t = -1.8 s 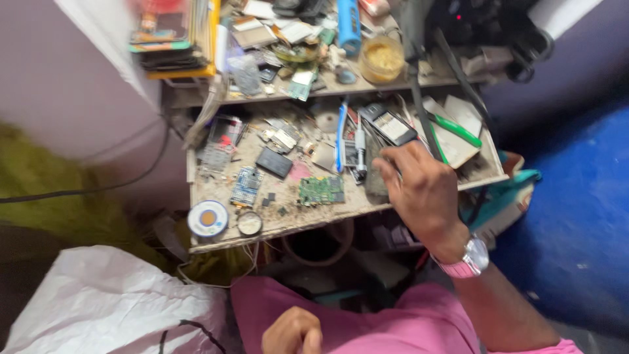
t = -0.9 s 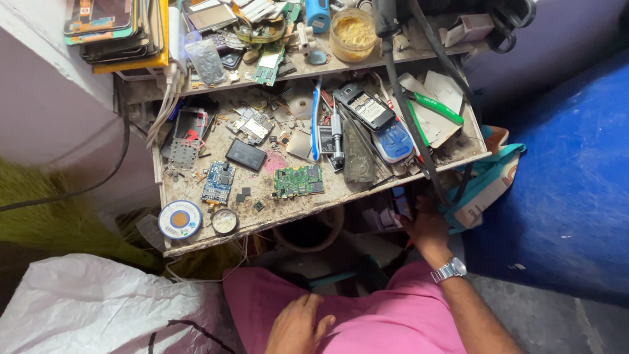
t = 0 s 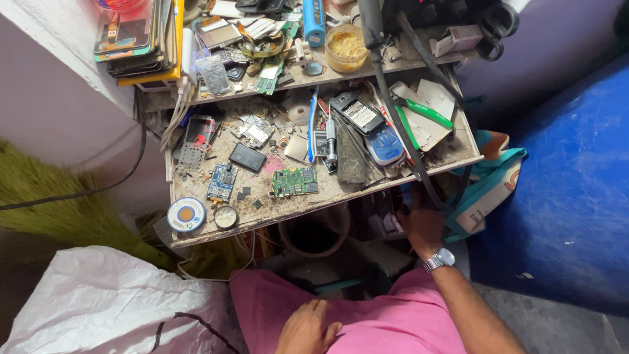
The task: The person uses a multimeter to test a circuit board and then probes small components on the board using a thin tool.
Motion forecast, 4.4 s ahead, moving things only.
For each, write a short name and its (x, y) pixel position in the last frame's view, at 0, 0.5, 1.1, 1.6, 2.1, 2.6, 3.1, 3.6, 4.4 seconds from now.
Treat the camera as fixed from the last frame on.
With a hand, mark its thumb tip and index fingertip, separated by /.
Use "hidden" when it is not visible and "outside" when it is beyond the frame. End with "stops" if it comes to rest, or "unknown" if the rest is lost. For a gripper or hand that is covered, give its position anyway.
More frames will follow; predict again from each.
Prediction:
blue digital multimeter: (406, 197) (406, 209) (410, 260) (384, 278) (297, 324) (304, 322) (313, 318) (323, 315) (315, 313)
small bristle brush: hidden (427, 239) (426, 263) (442, 265) (489, 238) (444, 202) hidden hidden hidden
left hand: (340, 326)/(327, 303) (343, 323)/(332, 302) (386, 262)/(382, 251) (378, 261)/(388, 268) (271, 316)/(291, 305) (278, 324)/(292, 302) (289, 320)/(302, 298) (297, 309)/(321, 281) (322, 318)/(297, 281)
right hand: (398, 213)/(416, 182) (421, 239)/(434, 219) (417, 290)/(432, 272) (448, 273)/(450, 260) (505, 254)/(505, 248) (455, 209)/(459, 204) (442, 228)/(448, 227) (393, 289)/(388, 268) (351, 315)/(335, 268)

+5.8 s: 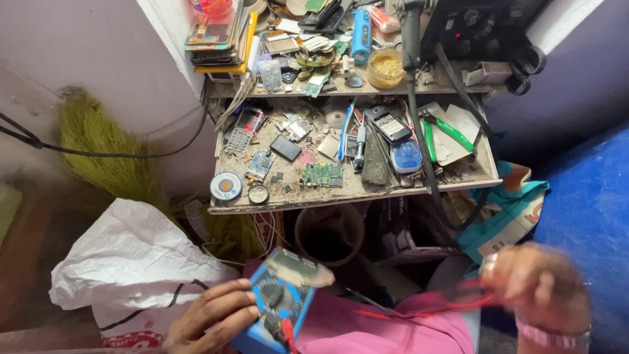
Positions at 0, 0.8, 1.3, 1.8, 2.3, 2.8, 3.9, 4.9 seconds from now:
blue digital multimeter: (278, 300) (411, 254) (531, 172) (400, 235) (366, 219) (369, 222) (383, 231) (457, 135)
left hand: (253, 327)/(256, 307) (410, 315)/(415, 314) (363, 327)/(372, 320) (342, 277)/(342, 252) (363, 245)/(361, 227) (355, 244)/(360, 225) (362, 250)/(367, 225) (356, 331)/(360, 306)
right hand: (539, 283)/(514, 280) (436, 290)/(414, 264) (540, 195)/(536, 187) (419, 250)/(409, 232) (378, 240)/(391, 222) (377, 246)/(372, 228) (414, 250)/(432, 221) (478, 155)/(478, 145)

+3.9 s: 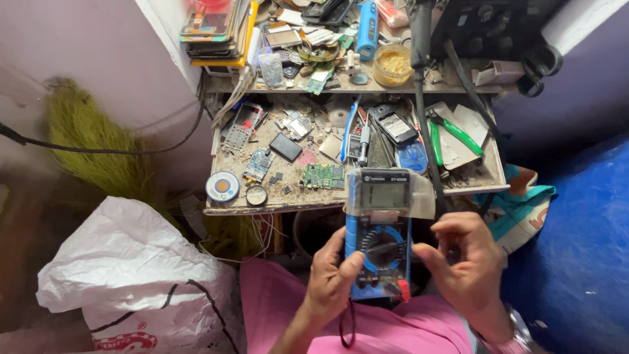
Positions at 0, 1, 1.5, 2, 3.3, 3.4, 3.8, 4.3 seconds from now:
blue digital multimeter: (380, 234) (458, 133) stops
red test probe: hidden (371, 318) (373, 294) (332, 273) (273, 249) (281, 226) (279, 194) (284, 196)
black test probe: hidden hidden hidden hidden (484, 176) (471, 174) (384, 179) (385, 184)
left hand: (358, 253)/(363, 227) (350, 333)/(354, 307) (351, 309)/(358, 289) (391, 308)/(379, 258) (283, 241)/(272, 239) (283, 234)/(270, 229) (285, 198)/(271, 191) (292, 199)/(279, 193)
right hand: (412, 254)/(431, 224) (478, 154)/(478, 144) (461, 239)/(462, 241) (371, 293)/(364, 276) (508, 192)/(500, 197) (495, 190)/(477, 168) (381, 180)/(379, 173) (377, 181)/(382, 173)

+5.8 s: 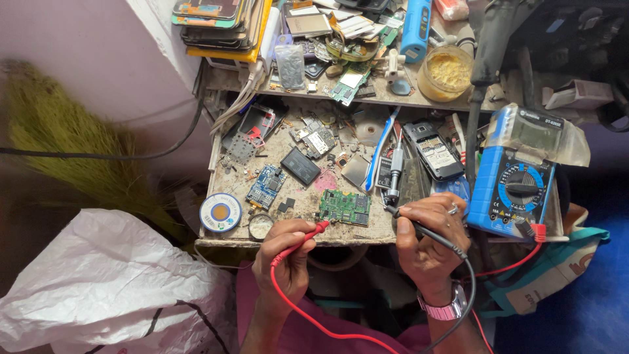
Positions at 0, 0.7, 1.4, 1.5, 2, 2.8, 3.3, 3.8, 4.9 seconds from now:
black test probe: (421, 229) (420, 229) (412, 228) (411, 227) (415, 229) (418, 235) (385, 225) (380, 221) (378, 220)
left hand: (314, 239)/(298, 234) (317, 239)/(300, 234) (308, 240)/(293, 237) (308, 240)/(293, 237) (310, 241)/(295, 238) (315, 238)/(297, 234) (321, 238)/(305, 235) (321, 238)/(303, 235) (329, 237)/(316, 232)
right hand: (402, 215)/(405, 211) (399, 214)/(403, 211) (393, 215)/(398, 212) (394, 215)/(398, 212) (394, 216)/(398, 214) (397, 222)/(402, 219) (364, 211)/(367, 209) (359, 209)/(362, 206) (358, 208)/(361, 207)

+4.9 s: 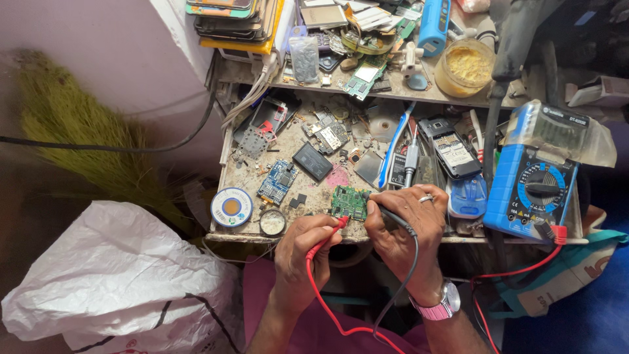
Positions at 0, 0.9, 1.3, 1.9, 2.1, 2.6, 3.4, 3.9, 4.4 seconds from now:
red test probe: (328, 234) (329, 230) (329, 218) (329, 217) (329, 217) (329, 217) (323, 214) stops
black test probe: (391, 215) (394, 214) (391, 216) (389, 216) (388, 216) (388, 217) (393, 233) stops
left hand: (340, 231)/(328, 227) (336, 228)/(323, 223) (340, 217)/(328, 209) (337, 216)/(330, 207) (335, 215)/(330, 206) (335, 215)/(330, 206) (329, 213)/(319, 207) stops
right hand: (370, 203)/(374, 202) (376, 202)/(382, 198) (371, 203)/(374, 200) (369, 204)/(372, 201) (369, 204)/(372, 201) (369, 204)/(372, 201) (367, 222)/(370, 215) stops

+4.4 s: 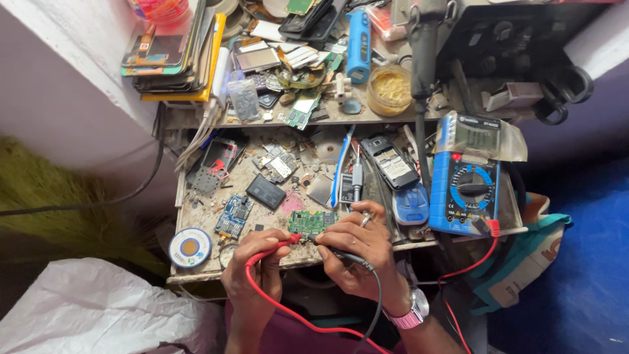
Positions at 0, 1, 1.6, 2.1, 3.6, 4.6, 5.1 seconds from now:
black test probe: (342, 254) (350, 232) stops
left hand: (285, 245)/(272, 239) (292, 241)/(281, 239) (297, 243)/(286, 239) (297, 243)/(287, 238) (298, 240)/(287, 236) stops
right hand: (323, 246)/(323, 240) (328, 225)/(329, 221) stops

